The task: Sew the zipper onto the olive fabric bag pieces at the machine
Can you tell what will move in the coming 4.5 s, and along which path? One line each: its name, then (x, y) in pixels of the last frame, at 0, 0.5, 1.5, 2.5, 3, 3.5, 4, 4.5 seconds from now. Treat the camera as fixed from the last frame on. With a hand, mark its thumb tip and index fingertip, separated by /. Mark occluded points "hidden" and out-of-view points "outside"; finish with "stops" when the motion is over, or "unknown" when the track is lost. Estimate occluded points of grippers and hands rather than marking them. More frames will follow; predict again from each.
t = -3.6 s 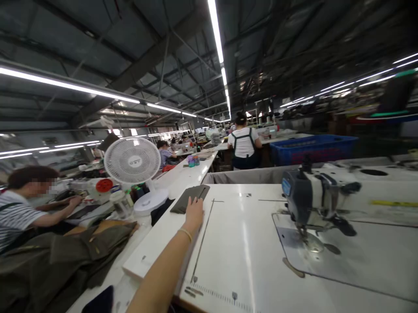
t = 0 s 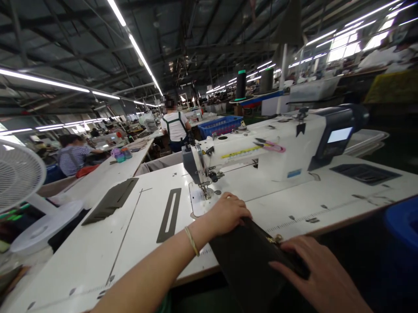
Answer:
olive fabric bag piece with gold zipper: (255, 261) (288, 210) (249, 224) (238, 221) (243, 220) (239, 223) stops
slotted olive zipper facing strip: (170, 214) (170, 214) (170, 214) (170, 214) (170, 214) (171, 206) (185, 246) (187, 236)
left hand: (245, 223)/(251, 221) (236, 198)/(238, 200) (235, 248)/(217, 202) (235, 252)/(216, 203) (235, 251)/(217, 201) (198, 233)/(186, 204) (178, 276)/(184, 240) (174, 220)/(184, 216)
right hand: (273, 256)/(280, 250) (282, 277)/(261, 265) (246, 191)/(252, 197) (236, 219)/(234, 209) (225, 216)/(219, 203) (230, 218)/(219, 203) (223, 215)/(215, 204) (223, 216)/(213, 204)

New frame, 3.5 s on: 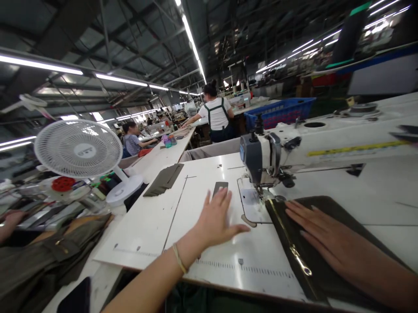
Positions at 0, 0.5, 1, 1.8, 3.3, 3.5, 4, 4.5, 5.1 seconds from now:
olive fabric bag piece with gold zipper: (320, 248) (317, 244) (317, 244) (326, 238) (324, 241) (318, 229) (307, 214) (307, 213) (309, 217)
slotted olive zipper facing strip: (219, 198) (232, 244) (236, 236) (281, 241) (285, 245) (280, 233) (275, 220) (276, 218) (277, 223)
left hand: (254, 239)/(236, 200) (224, 273)/(235, 240) (223, 214)/(235, 213) (273, 224)/(277, 219) (272, 225)/(274, 221) (266, 215)/(270, 213) (265, 206)/(267, 207) stops
right hand: (301, 235)/(285, 210) (288, 226)/(275, 208) (288, 228)/(273, 208) (289, 232)/(271, 210) (289, 238)/(272, 213) (284, 226)/(270, 204) (284, 225)/(268, 203) (286, 223)/(270, 199) (286, 219)/(271, 197)

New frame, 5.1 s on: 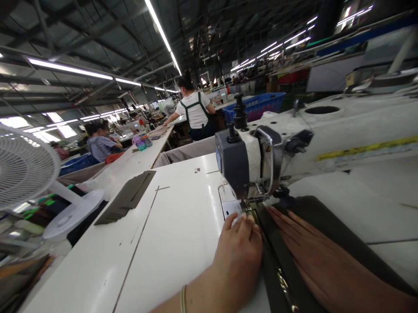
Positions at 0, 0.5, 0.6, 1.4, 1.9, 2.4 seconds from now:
olive fabric bag piece with gold zipper: (317, 248) (313, 247) (314, 246) (329, 258) (318, 235) (306, 217)
slotted olive zipper facing strip: (276, 261) (272, 259) (273, 255) (271, 252) (268, 237) (262, 219)
left hand: (257, 234)/(260, 230) (252, 230)/(256, 227) (250, 227)/(254, 226) (260, 262)/(267, 249) (257, 240)/(261, 235) (250, 229)/(255, 223)
right hand: (286, 250)/(263, 222) (281, 238)/(258, 215) (288, 247)/(263, 224) outside/(285, 309) (307, 302)/(269, 285) (282, 255)/(265, 255)

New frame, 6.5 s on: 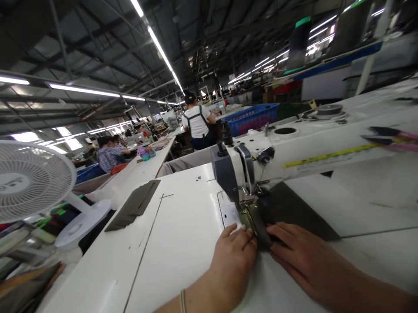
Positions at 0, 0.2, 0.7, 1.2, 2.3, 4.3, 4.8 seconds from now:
olive fabric bag piece with gold zipper: (287, 213) (284, 211) (279, 201) (279, 200) (307, 245) (316, 247) (304, 254)
slotted olive zipper facing strip: (255, 223) (253, 222) (250, 211) (248, 213) (284, 211) (283, 207) (290, 206)
left hand: (255, 246)/(260, 243) (253, 239)/(257, 238) (243, 226)/(248, 223) (243, 223)/(248, 223) (280, 275)/(292, 270) (276, 245)/(280, 242) (246, 224)/(247, 223)
right hand: (280, 247)/(268, 252) (274, 241)/(264, 245) (264, 225)/(256, 226) (263, 215)/(250, 215) unknown

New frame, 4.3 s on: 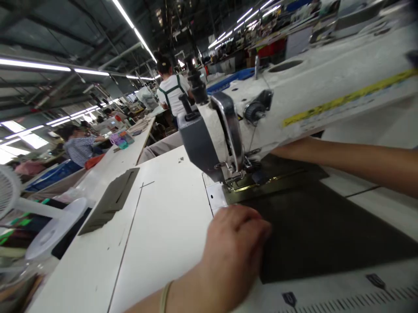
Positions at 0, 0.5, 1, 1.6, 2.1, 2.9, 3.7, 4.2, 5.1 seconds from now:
olive fabric bag piece with gold zipper: (313, 222) (296, 227) (292, 222) (287, 218) (285, 216) (281, 242) (282, 264) (294, 246) (302, 236)
slotted olive zipper facing strip: (274, 181) (280, 177) (276, 172) (273, 170) (273, 169) (266, 230) (270, 217) (262, 191) (263, 245)
left hand: (267, 226)/(271, 220) (233, 204)/(235, 202) (233, 199)/(233, 201) (231, 195)/(230, 199) (229, 196)/(229, 201) (231, 256)/(244, 249) (256, 224)/(257, 214) (244, 200)/(245, 197) (240, 226)/(245, 220)

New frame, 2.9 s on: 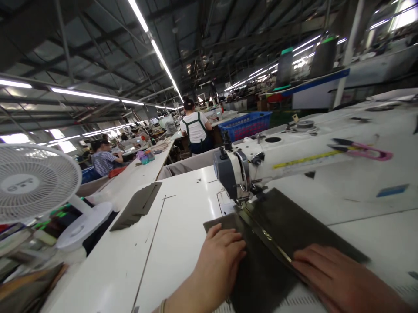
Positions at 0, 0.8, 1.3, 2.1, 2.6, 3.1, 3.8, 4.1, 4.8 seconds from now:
olive fabric bag piece with gold zipper: (278, 243) (275, 251) (286, 247) (295, 245) (299, 250) (294, 247) (291, 244) (295, 245) (300, 248)
slotted olive zipper facing strip: (268, 235) (269, 221) (265, 207) (266, 251) (264, 254) (266, 250) (266, 251) (267, 255) (268, 258)
left hand: (242, 251)/(252, 247) (260, 230)/(262, 224) (252, 213)/(254, 212) (249, 234)/(253, 231) (246, 235)/(252, 231) (250, 233)/(250, 237) (246, 224)/(253, 222) (249, 223)/(254, 223) (245, 224)/(254, 223)
right hand: (322, 276)/(293, 272) (276, 222)/(281, 235) (232, 265)/(227, 266) unknown

